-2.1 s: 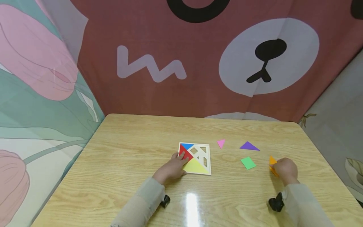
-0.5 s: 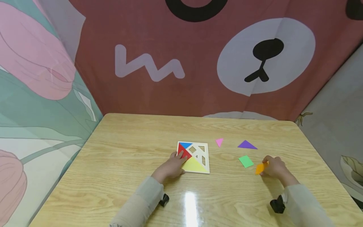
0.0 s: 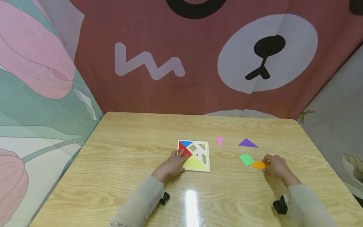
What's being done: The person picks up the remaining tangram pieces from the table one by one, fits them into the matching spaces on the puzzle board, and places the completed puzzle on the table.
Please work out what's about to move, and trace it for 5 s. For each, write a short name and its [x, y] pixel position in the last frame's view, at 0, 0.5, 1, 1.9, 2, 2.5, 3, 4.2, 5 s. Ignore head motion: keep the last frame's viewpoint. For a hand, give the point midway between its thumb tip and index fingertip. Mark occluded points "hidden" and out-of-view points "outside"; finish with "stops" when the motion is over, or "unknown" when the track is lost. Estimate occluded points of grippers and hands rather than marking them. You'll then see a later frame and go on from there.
orange parallelogram tangram piece: [260, 165] [263, 164] [263, 163] [254, 162] [253, 162] [248, 162] [244, 160] [234, 159] [228, 157]
right hand: [265, 167] [268, 166] [267, 163] [257, 160] [256, 160] [251, 158] [248, 157] [238, 156] [233, 154]

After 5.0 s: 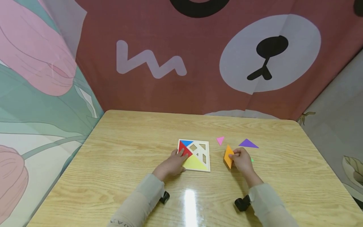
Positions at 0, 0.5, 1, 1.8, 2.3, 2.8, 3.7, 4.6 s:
orange parallelogram tangram piece: [229, 157] [223, 156] [219, 155] [214, 155] [210, 155] [208, 155] [206, 155] [205, 157]
right hand: [233, 154] [227, 154] [223, 152] [218, 152] [214, 153] [212, 153] [210, 154] [208, 156]

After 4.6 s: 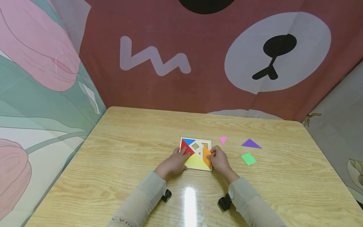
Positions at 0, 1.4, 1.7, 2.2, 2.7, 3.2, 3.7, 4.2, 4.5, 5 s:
right hand: [211, 155] [211, 157] [211, 158] [214, 161] [219, 160] [227, 158] [234, 159] [241, 158] [246, 158] [251, 159]

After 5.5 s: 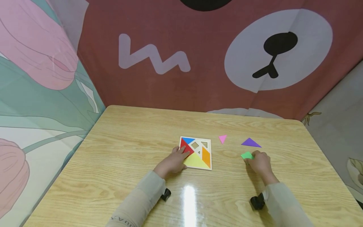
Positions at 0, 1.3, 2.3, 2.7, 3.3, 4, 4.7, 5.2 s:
green square tangram piece: [248, 156] [247, 160] [240, 158] [237, 157] [232, 156] [227, 155] [223, 154] [219, 153]
right hand: [250, 158] [252, 158] [244, 156] [241, 155] [237, 154] [232, 153] [228, 152] [224, 151]

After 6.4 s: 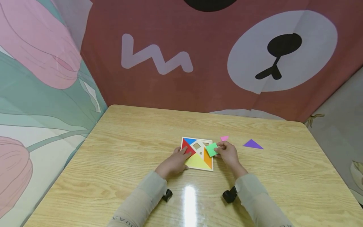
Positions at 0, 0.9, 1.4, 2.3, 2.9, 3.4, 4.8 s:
green square tangram piece: [213, 149] [206, 148] [203, 147] [199, 146] [198, 146] [197, 145] [195, 145]
right hand: [217, 148] [210, 146] [207, 145] [204, 144] [202, 144] [200, 143] [197, 145]

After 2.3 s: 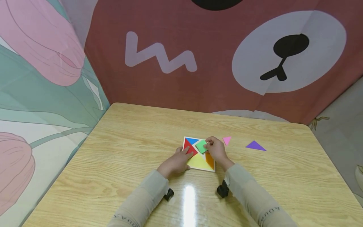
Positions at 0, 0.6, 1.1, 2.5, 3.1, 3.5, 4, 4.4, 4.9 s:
right hand: [206, 145] [204, 144] [203, 144] [199, 145] [199, 146] [201, 145] [206, 143] [211, 142] [215, 142]

